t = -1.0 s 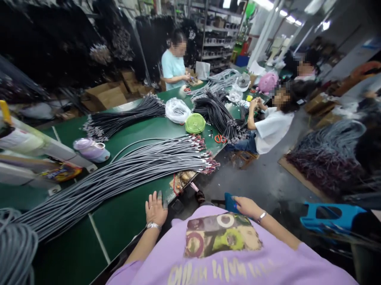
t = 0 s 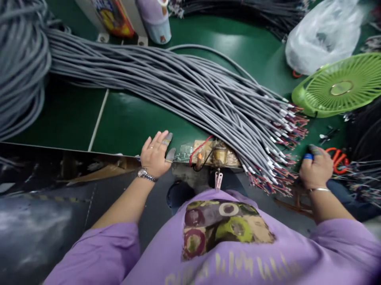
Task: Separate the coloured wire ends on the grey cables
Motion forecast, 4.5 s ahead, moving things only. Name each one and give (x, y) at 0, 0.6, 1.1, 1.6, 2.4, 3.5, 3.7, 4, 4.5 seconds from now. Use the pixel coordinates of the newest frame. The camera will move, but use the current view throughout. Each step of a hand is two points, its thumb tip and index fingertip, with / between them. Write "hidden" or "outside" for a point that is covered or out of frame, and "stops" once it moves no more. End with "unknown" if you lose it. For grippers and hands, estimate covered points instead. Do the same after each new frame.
bunch of grey cables with coloured wire ends: hidden hidden hidden hidden hidden (199, 134) (203, 132) (198, 128) (202, 114)
left hand: (173, 150)/(172, 134) (169, 148)/(167, 135) (170, 159)/(167, 144) (174, 156)/(164, 145) (174, 157)/(169, 142) (197, 136)/(202, 131) (198, 138)/(206, 127) (200, 130)/(200, 124) (200, 124)/(199, 122)
right hand: (307, 154)/(310, 146) (305, 155)/(302, 148) (303, 155)/(299, 148) stops

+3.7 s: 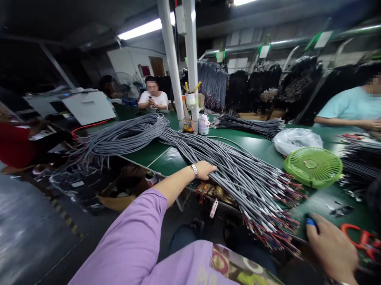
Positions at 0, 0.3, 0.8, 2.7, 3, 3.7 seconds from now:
bunch of grey cables with coloured wire ends: (212, 173) (208, 167) (212, 160) (149, 201) (152, 207) (158, 219)
left hand: (208, 176)/(215, 171) (209, 169)/(211, 166) (210, 165)/(210, 166) (138, 225)/(140, 229) unknown
right hand: (310, 221)/(307, 213) (311, 220)/(309, 214) (308, 220)/(306, 213) (322, 178)/(345, 180) (311, 169)/(330, 163) (190, 244)/(192, 253)

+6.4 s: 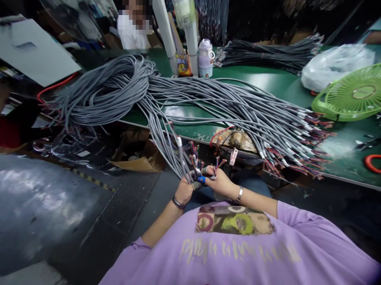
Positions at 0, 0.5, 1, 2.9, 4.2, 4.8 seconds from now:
bunch of grey cables with coloured wire ends: (173, 154) (168, 154) (161, 161) (174, 169) (198, 173) (183, 171)
left hand: (205, 183)/(203, 174) (191, 176)/(191, 176) (167, 175)/(171, 174) unknown
right hand: (201, 178)/(206, 180) (203, 177)/(203, 180) (198, 188)/(206, 192) (219, 187)/(202, 172) (235, 213)/(221, 194) (215, 180)/(213, 177)

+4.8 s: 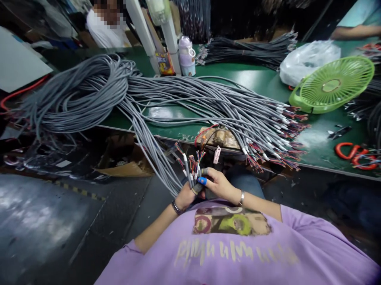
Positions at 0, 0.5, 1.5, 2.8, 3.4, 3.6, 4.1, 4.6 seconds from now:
bunch of grey cables with coloured wire ends: (167, 174) (162, 173) (171, 174) (170, 174) (169, 175) (171, 173) (173, 171) (175, 174)
left hand: (204, 183)/(204, 195) (194, 174)/(198, 182) (213, 181)/(208, 183) (209, 182)/(205, 183) (209, 185)/(205, 187) (210, 181)/(208, 181) (209, 177)/(208, 178) (216, 184)/(211, 182)
right hand: (200, 180)/(198, 178) (205, 185)/(206, 186) (214, 182)/(216, 184) (207, 180)/(207, 176) (218, 166)/(220, 167) (212, 177)/(212, 178) (213, 179)/(216, 180) (210, 179)/(214, 178)

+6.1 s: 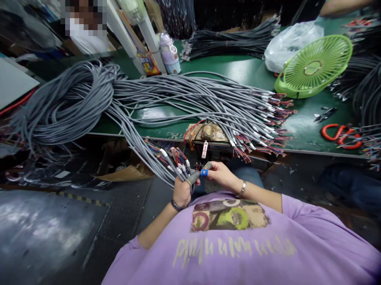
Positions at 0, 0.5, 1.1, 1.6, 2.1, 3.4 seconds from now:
left hand: (198, 172)/(198, 178) (202, 177)/(199, 184) (201, 177)/(199, 184) (205, 172)/(202, 178) (205, 166)/(203, 170) (203, 168)/(202, 175)
right hand: (200, 173)/(205, 173) (199, 171)/(202, 164) (203, 166)/(206, 161) (206, 148)/(202, 157) (206, 143)/(201, 151) (207, 143)/(200, 151)

